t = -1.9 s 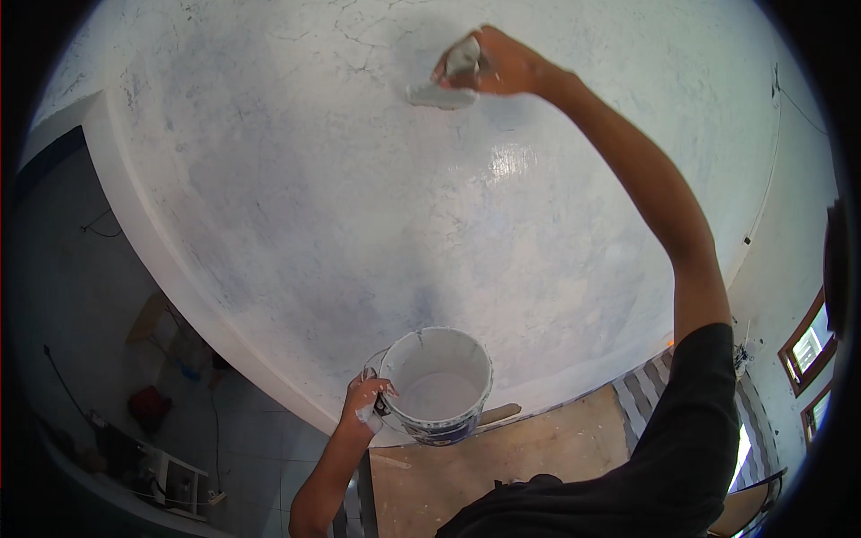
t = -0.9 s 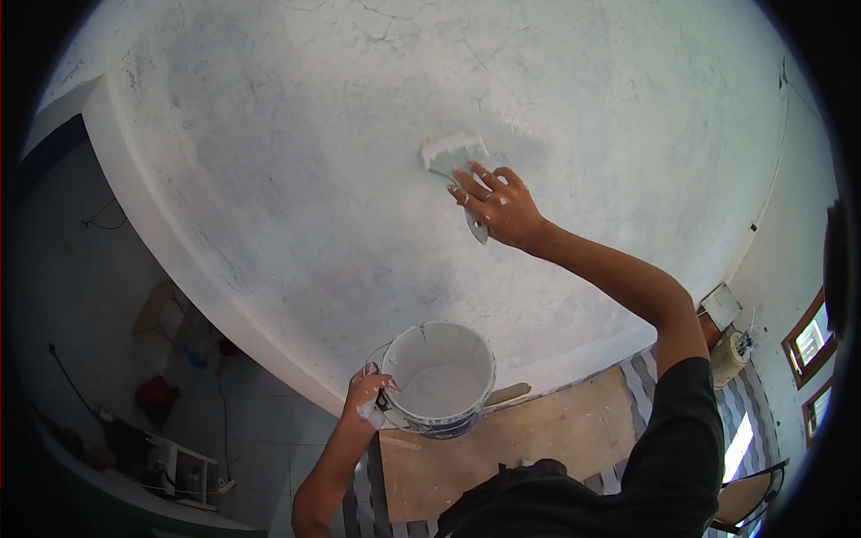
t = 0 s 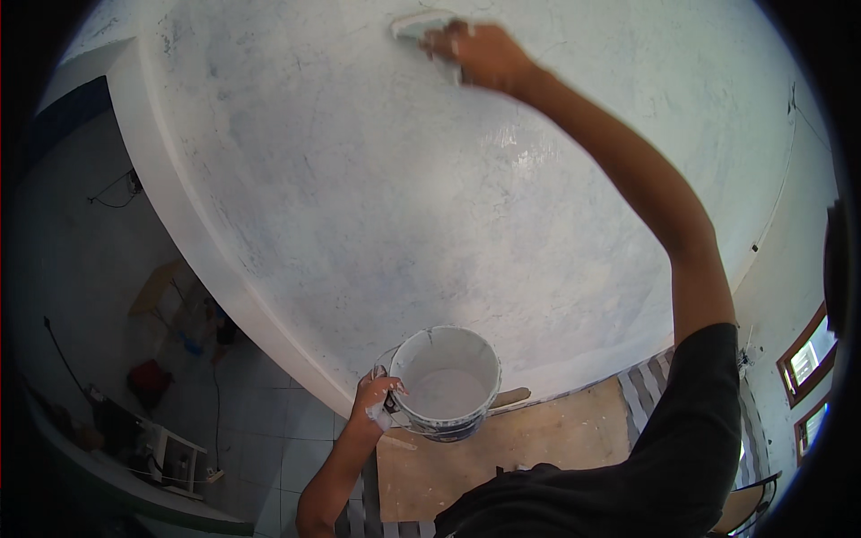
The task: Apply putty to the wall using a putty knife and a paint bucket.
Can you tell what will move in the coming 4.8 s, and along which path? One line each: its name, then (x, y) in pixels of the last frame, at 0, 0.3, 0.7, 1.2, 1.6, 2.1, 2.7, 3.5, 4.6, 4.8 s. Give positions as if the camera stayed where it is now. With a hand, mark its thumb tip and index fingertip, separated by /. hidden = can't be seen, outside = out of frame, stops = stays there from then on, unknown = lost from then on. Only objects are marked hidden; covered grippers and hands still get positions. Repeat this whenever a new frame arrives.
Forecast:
wide gray-green paintbrush: (429, 36) (437, 85) (428, 101) (442, 124) (466, 207) (451, 50) (480, 214) (510, 167) (485, 181) (489, 224)
left hand: (397, 382)/(390, 375) (395, 383)/(388, 376) (397, 380)/(389, 376) (398, 384)/(390, 380) (391, 388)/(385, 387) (392, 393)/(381, 390) (387, 393)/(376, 391) (385, 398)/(375, 396) (387, 398)/(376, 394) (384, 398)/(379, 388)
right hand: (456, 56)/(432, 38) (466, 110)/(438, 95) (448, 133)/(426, 116) (452, 162)/(437, 151) (482, 228)/(465, 216) (479, 80)/(457, 66) (490, 247)/(480, 237) (509, 175)/(503, 159) (492, 204)/(477, 186) (496, 242)/(482, 227)

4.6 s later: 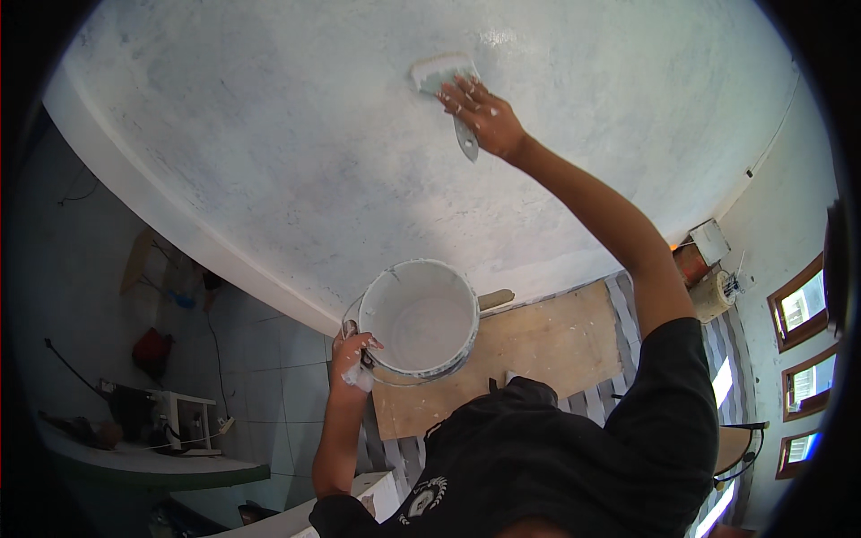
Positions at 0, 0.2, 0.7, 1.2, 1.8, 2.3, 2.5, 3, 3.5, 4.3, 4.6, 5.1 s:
white and blue paint bucket: (418, 320) (415, 319) (408, 322) (407, 341) (441, 382) (492, 402) (492, 404) (496, 410) (485, 383) (406, 328) (391, 315) (395, 299)
wide gray-green paintbrush: (449, 87) (458, 134) (440, 86) (479, 217) (459, 382) (493, 397) (515, 407) (535, 418) (529, 391) (425, 323) (413, 311) (410, 273)
left hand: (369, 336)/(358, 333) (366, 337)/(360, 327) (361, 349)/(357, 338) (373, 360)/(366, 351) (423, 394)/(418, 393) (468, 414)/(465, 407) (468, 417)/(465, 409) (467, 421)/(464, 410) (448, 393)/(442, 389) (382, 334)/(381, 327) (366, 322)/(363, 315) (379, 303)/(376, 293)
right hand: (460, 113)/(440, 94) (467, 153)/(450, 138) (442, 107)/(429, 91) (485, 204)/(485, 201) (462, 378)/(461, 380) (495, 396)/(491, 395) (536, 404)/(529, 402) (558, 421)/(551, 410) (552, 424)/(551, 419) (438, 333)/(437, 329) (432, 319)/(433, 313) (423, 284)/(424, 277)

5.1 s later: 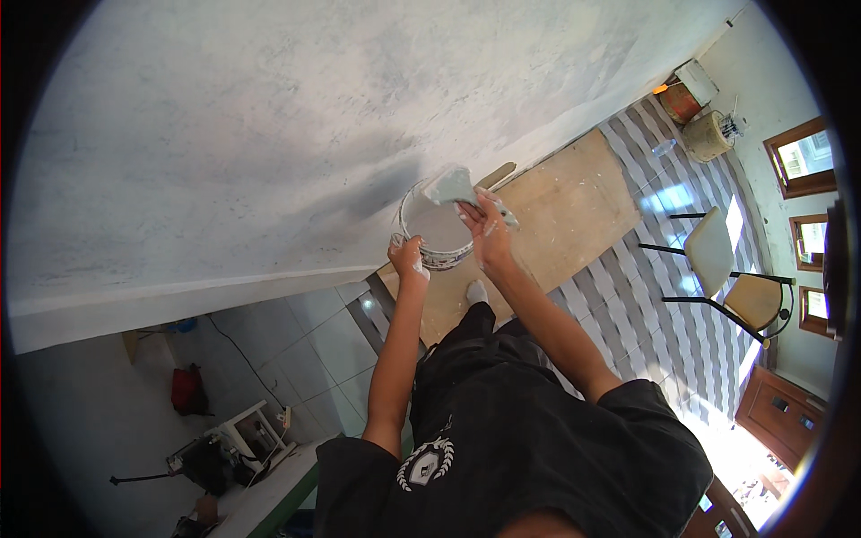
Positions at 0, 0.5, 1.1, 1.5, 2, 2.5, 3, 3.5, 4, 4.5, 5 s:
white and blue paint bucket: (437, 225) (423, 223) (424, 233) (424, 238) (418, 250) (420, 256) (402, 269) (413, 261) (404, 277) (410, 272) (413, 273)
wide gray-green paintbrush: (456, 190) (432, 161) (468, 121) (474, 150) (457, 75) (501, 106) (472, 106) (502, 73) (442, 132) (437, 67) (441, 157)
left hand: (420, 238)/(409, 226) (408, 240)/(398, 234) (400, 249)/(391, 241) (399, 255)/(389, 251) (392, 265)/(384, 265) (392, 278)/(385, 273) (376, 289)/(370, 287) (382, 284)/(375, 281) (378, 299)/(369, 299) (380, 294)/(373, 292) (385, 296)/(377, 292)
right hand: (480, 200)/(474, 189) (455, 176)/(454, 168) (490, 135)/(490, 127) (493, 157)/(492, 150) (484, 75)/(483, 69) (531, 121)/(527, 111) (494, 96)/(493, 96) (532, 100)/(534, 97) (456, 124)/(459, 121) (459, 81)/(467, 65) (452, 161)/(455, 154)

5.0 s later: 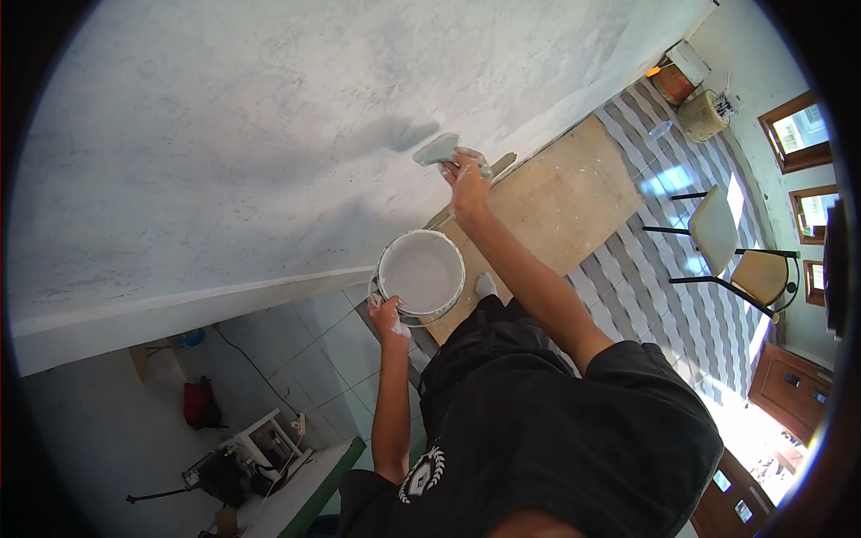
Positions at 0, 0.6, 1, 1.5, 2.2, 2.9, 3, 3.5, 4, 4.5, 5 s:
white and blue paint bucket: (421, 274) (419, 274) (425, 271) (419, 273) (416, 269) (409, 283) (410, 281) (412, 284) (407, 293) (409, 298) (412, 305)
wide gray-green paintbrush: (443, 152) (399, 86) (381, 20) (436, 150) (413, 79) (421, 136) (417, 129) (354, 128) (316, 154) (245, 128) (325, 167)
left hand: (394, 300)/(385, 297) (394, 298)/(386, 295) (399, 293)/(390, 283) (395, 296)/(386, 288) (391, 296)/(382, 294) (384, 307)/(375, 302) (386, 307)/(376, 298) (386, 310)/(378, 310) (386, 319)/(377, 308) (389, 323)/(380, 318) (390, 331)/(382, 331)
right hand: (454, 156)/(457, 148) (418, 80)/(424, 71) (444, 50)/(444, 33) (452, 147)/(455, 144) (456, 101)/(461, 94) (437, 147)/(443, 147) (432, 148)/(440, 147) (391, 152)/(397, 146) (338, 181)/(347, 174) (294, 153)/(301, 150) (345, 186)/(352, 180)

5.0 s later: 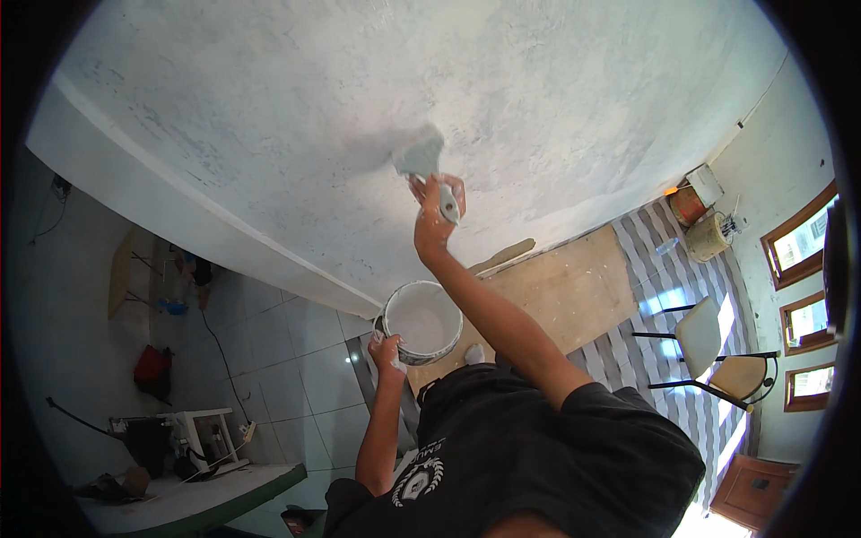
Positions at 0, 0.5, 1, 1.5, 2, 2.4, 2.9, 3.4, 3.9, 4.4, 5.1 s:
white and blue paint bucket: (422, 321) (421, 323) (423, 323) (419, 323) (421, 318) (422, 317) (422, 320) (432, 319) (515, 338) (565, 362) (579, 359)
wide gray-green paintbrush: (424, 161) (378, 36) (388, 136) (372, 159) outside (343, 9) (371, 31) (429, 187) (579, 295) (612, 352) (581, 353)
left hand: (395, 338)/(388, 336) (397, 341)/(390, 333) (400, 342)/(393, 332) (398, 341)/(391, 330) (399, 336)/(391, 327) (400, 335)/(393, 324) (398, 338)/(391, 327) (411, 338)/(403, 326) (492, 355)/(486, 347) (541, 376)/(537, 368) (564, 375)/(560, 370)
right hand: (431, 179)/(437, 177) (363, 26)/outside (413, 174)/(390, 159) (398, 161)/(386, 159) outside unknown

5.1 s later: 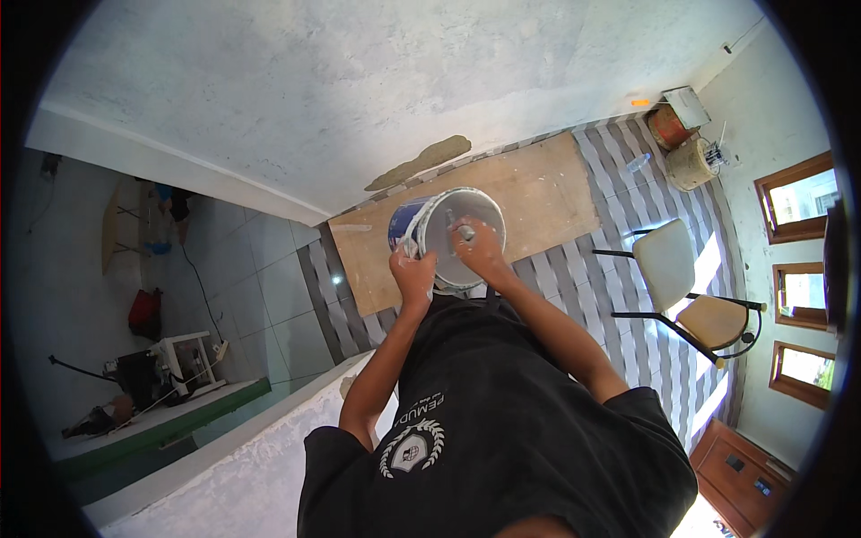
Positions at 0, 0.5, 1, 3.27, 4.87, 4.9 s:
white and blue paint bucket: (448, 235) (443, 233) (429, 191) (440, 152) (428, 162) (428, 162)
wide gray-green paintbrush: (456, 231) (438, 226) (455, 182) (453, 74) (435, 67) (435, 69)
left hand: (427, 252)/(423, 246) (418, 247)/(412, 239) (409, 203)/(404, 200) (425, 159)/(420, 155) (412, 172)/(407, 168) (412, 173)/(407, 168)
right hand: (455, 232)/(456, 225) (435, 224)/(431, 222) (474, 185)/(474, 182) (457, 73)/(458, 71) (446, 80)/(449, 77) (447, 80)/(450, 78)

